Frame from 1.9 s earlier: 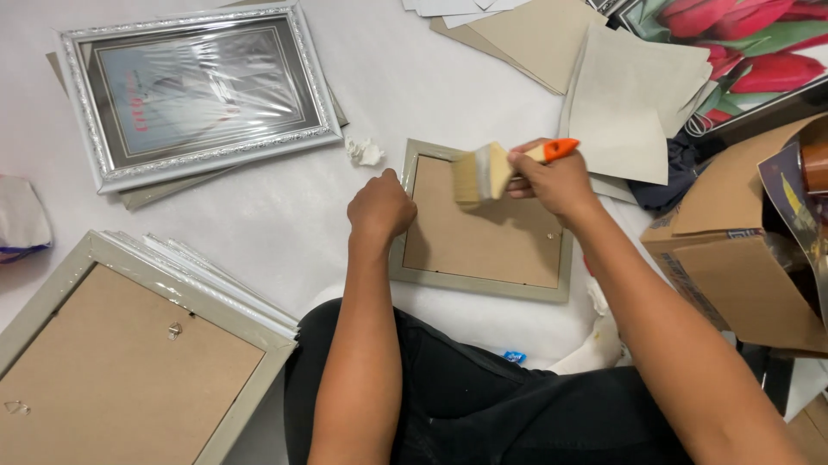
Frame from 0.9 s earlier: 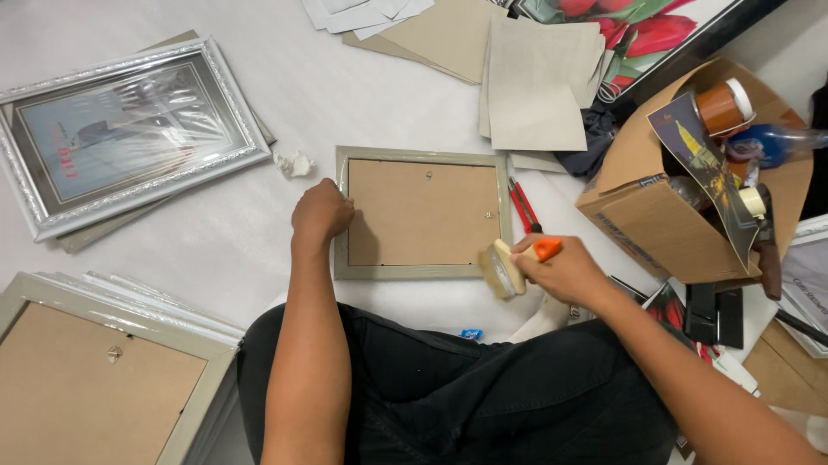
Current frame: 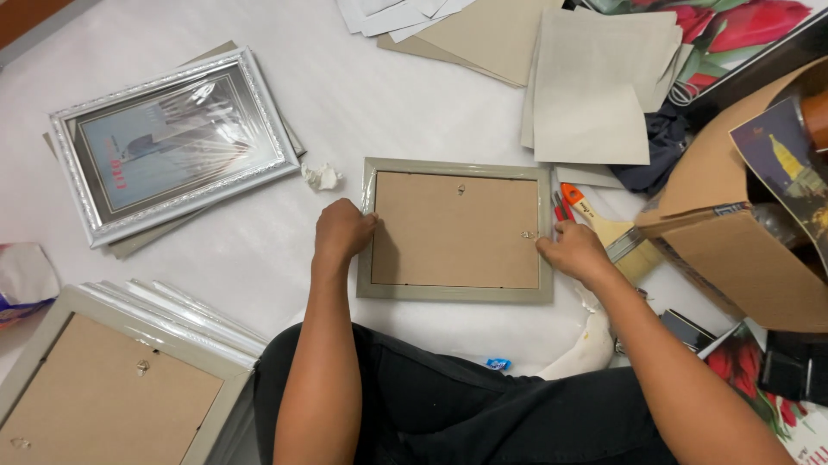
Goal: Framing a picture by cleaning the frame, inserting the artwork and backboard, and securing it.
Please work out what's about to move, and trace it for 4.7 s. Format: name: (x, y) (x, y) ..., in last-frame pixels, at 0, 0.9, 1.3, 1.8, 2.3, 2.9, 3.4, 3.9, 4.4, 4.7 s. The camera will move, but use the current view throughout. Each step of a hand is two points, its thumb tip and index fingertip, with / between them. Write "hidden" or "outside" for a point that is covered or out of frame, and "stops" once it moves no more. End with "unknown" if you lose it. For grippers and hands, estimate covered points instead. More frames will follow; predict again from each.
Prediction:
silver picture frame with night city print: (455, 230) (472, 203) (473, 201) (488, 201) (517, 179) (482, 203) (480, 111) (531, 153) (512, 231) (466, 226)
left hand: (372, 219)/(357, 227) (367, 197)/(362, 178) (371, 193)/(364, 171) (355, 184)/(361, 163) (380, 194)/(386, 198) (397, 188)/(394, 191) (408, 177)/(401, 169) (469, 251)/(463, 229) (393, 204)/(425, 206) (389, 227)/(387, 196)
right hand: (541, 247)/(557, 234) (574, 205)/(575, 196) (572, 202)/(575, 192) (608, 191)/(619, 159) (689, 164)/(631, 196) (599, 197)/(595, 215) (594, 191)/(550, 183) (607, 188)/(614, 166) (594, 213)/(581, 187) (593, 194)/(576, 189)

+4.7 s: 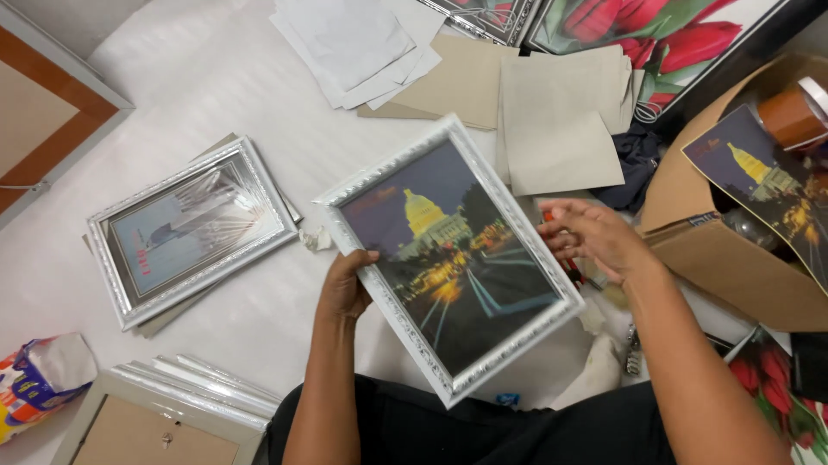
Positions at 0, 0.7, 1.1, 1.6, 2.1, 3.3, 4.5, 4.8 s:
silver picture frame with night city print: (448, 256) (364, 188) (380, 196) (401, 189) (409, 240) (392, 209) (424, 262) (412, 254)
white tissue: (591, 316) (575, 330) (451, 272) (525, 190) hidden (481, 302) (528, 275) (537, 269)
left hand: (373, 266)/(371, 237) (331, 242)/(326, 231) (339, 234)/(336, 225) (349, 238)/(350, 216) (359, 257)/(358, 230) (368, 239)/(366, 237) (338, 272)/(344, 246) (341, 264)/(347, 239)
right hand: (553, 214)/(542, 210) (576, 317)/(584, 310) (471, 293)/(473, 264) (515, 220)/(548, 177) (468, 199)/(502, 154) (497, 306)/(475, 294) (530, 230)/(517, 234) (599, 219)/(606, 201)

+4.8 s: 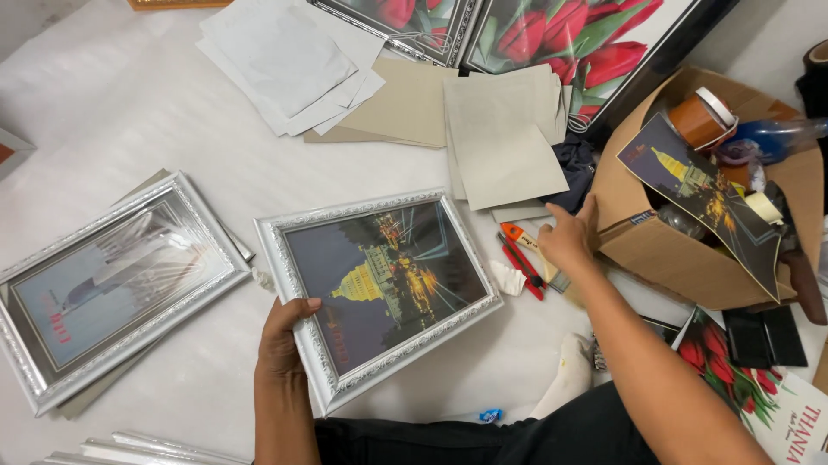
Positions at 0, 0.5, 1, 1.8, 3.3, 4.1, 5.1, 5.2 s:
silver picture frame with night city print: (383, 284) (382, 289) (372, 297) (370, 287) (374, 290) (362, 285) stops
dark navy cloth: (574, 171) (581, 190) (432, 324) (359, 260) (384, 248) (427, 277) (457, 251) (462, 282)
left hand: (310, 308)/(308, 278) (330, 300)/(329, 273) (335, 308)/(333, 286) (341, 298)/(340, 275) (349, 287)/(346, 255) (337, 294)/(331, 261) (333, 286)/(331, 264) (331, 288)/(330, 265)
right hand: (548, 226)/(551, 209) (591, 217)/(607, 200) (453, 316)/(452, 280) (357, 275)/(341, 245) (359, 251)/(367, 214) (431, 302)/(421, 268) (452, 269)/(449, 245) (456, 299)/(456, 278)

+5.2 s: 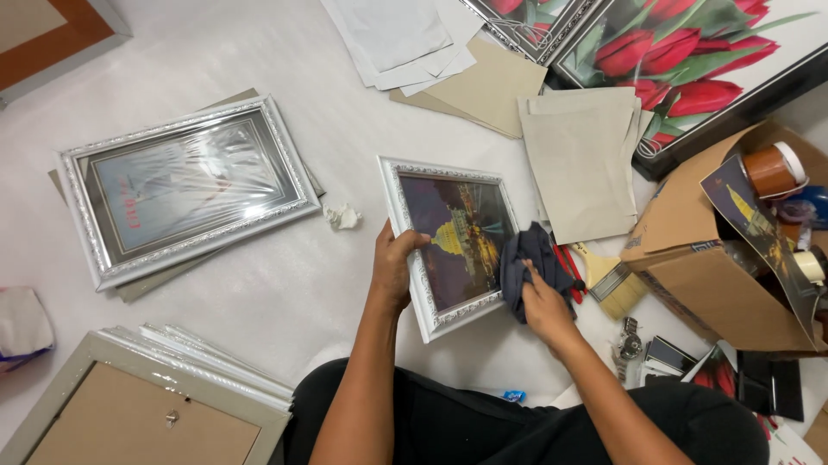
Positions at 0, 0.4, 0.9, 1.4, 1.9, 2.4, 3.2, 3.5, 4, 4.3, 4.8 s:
silver picture frame with night city print: (450, 242) (466, 231) (453, 226) (467, 242) (479, 258) (495, 247) (518, 254) (486, 272) (479, 289) (479, 296) (479, 296)
dark navy cloth: (534, 269) (453, 257) (505, 189) (546, 316) (625, 309) stops
left hand: (425, 241)/(422, 221) (412, 205)/(425, 204) (431, 231)/(427, 222) (420, 236)/(415, 229) (373, 240)/(381, 239) (363, 244)/(343, 213) (413, 239)/(404, 252) (394, 268)/(390, 287) (390, 299)/(365, 308) (389, 317)/(364, 299) (398, 326)/(382, 289)
right hand: (524, 283)/(521, 266) (440, 284)/(432, 237) (495, 184)/(495, 163) (567, 307)/(548, 294) (563, 299)/(564, 245) (603, 268)/(605, 249) (606, 241)/(620, 241) (559, 258)/(565, 248) (542, 283)/(538, 257) (539, 292)/(532, 276) (532, 306)/(524, 292)

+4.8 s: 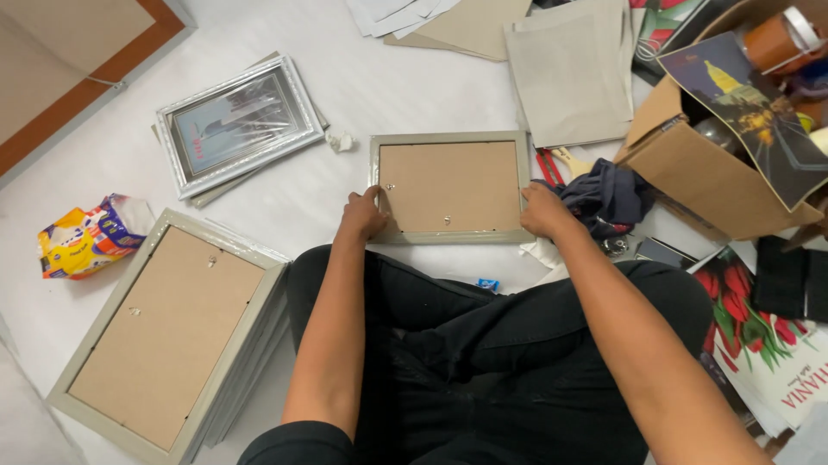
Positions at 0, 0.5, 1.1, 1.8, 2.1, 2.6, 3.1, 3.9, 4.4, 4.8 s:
left hand: (386, 214)/(377, 189) (387, 215)/(375, 190) (385, 214)/(379, 192) (401, 228)/(372, 188) (407, 233)/(373, 191) (406, 231)/(372, 190) (405, 233)/(373, 193) (396, 219)/(372, 189) (382, 204)/(370, 188) (400, 205)/(392, 154)
right hand: (527, 213)/(520, 203) (526, 208)/(513, 185) (528, 213)/(514, 186) (509, 216)/(515, 191) (500, 225)/(505, 224) (498, 226)/(504, 226) (498, 228)/(504, 228) (513, 210)/(512, 190) (504, 211)/(512, 185) (490, 210)/(493, 148)

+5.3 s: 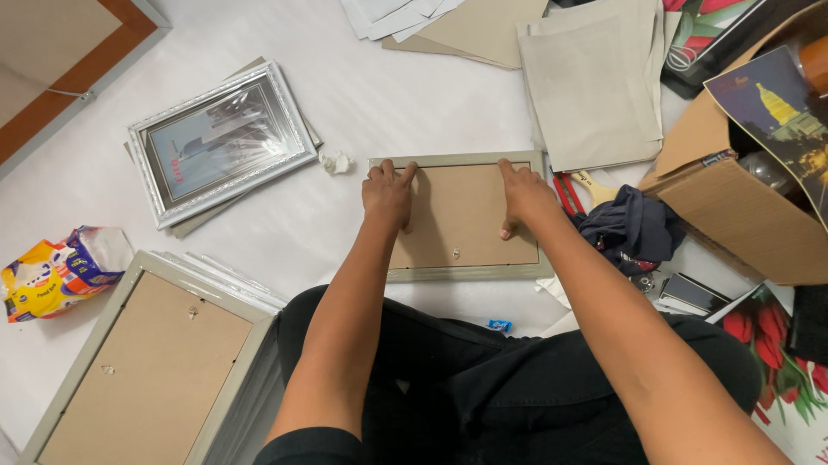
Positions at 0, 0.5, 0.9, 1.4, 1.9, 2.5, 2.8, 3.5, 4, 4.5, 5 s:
dark navy cloth: (634, 229) (634, 229) (634, 229) (598, 234) (556, 236) (487, 192) (474, 201) (467, 252) (490, 207) (431, 150) (436, 152)
left hand: (405, 225)/(410, 169) (408, 230)/(411, 169) (408, 230)/(412, 172) (352, 223)/(322, 207) (377, 226)/(356, 215) (379, 229)/(362, 214) (373, 225)/(357, 209) (457, 221)/(463, 226) (391, 177)/(377, 165) (398, 199)/(370, 186) (396, 201)/(369, 189)
right hand: (504, 240)/(505, 164) (504, 240)/(503, 164) (504, 238)/(502, 165) (594, 225)/(620, 200) (538, 252)/(545, 216) (496, 197)/(512, 175) (494, 184)/(495, 178) (500, 249)/(497, 253) (490, 223)/(506, 203) (436, 177)/(436, 156) (438, 174)/(439, 163)

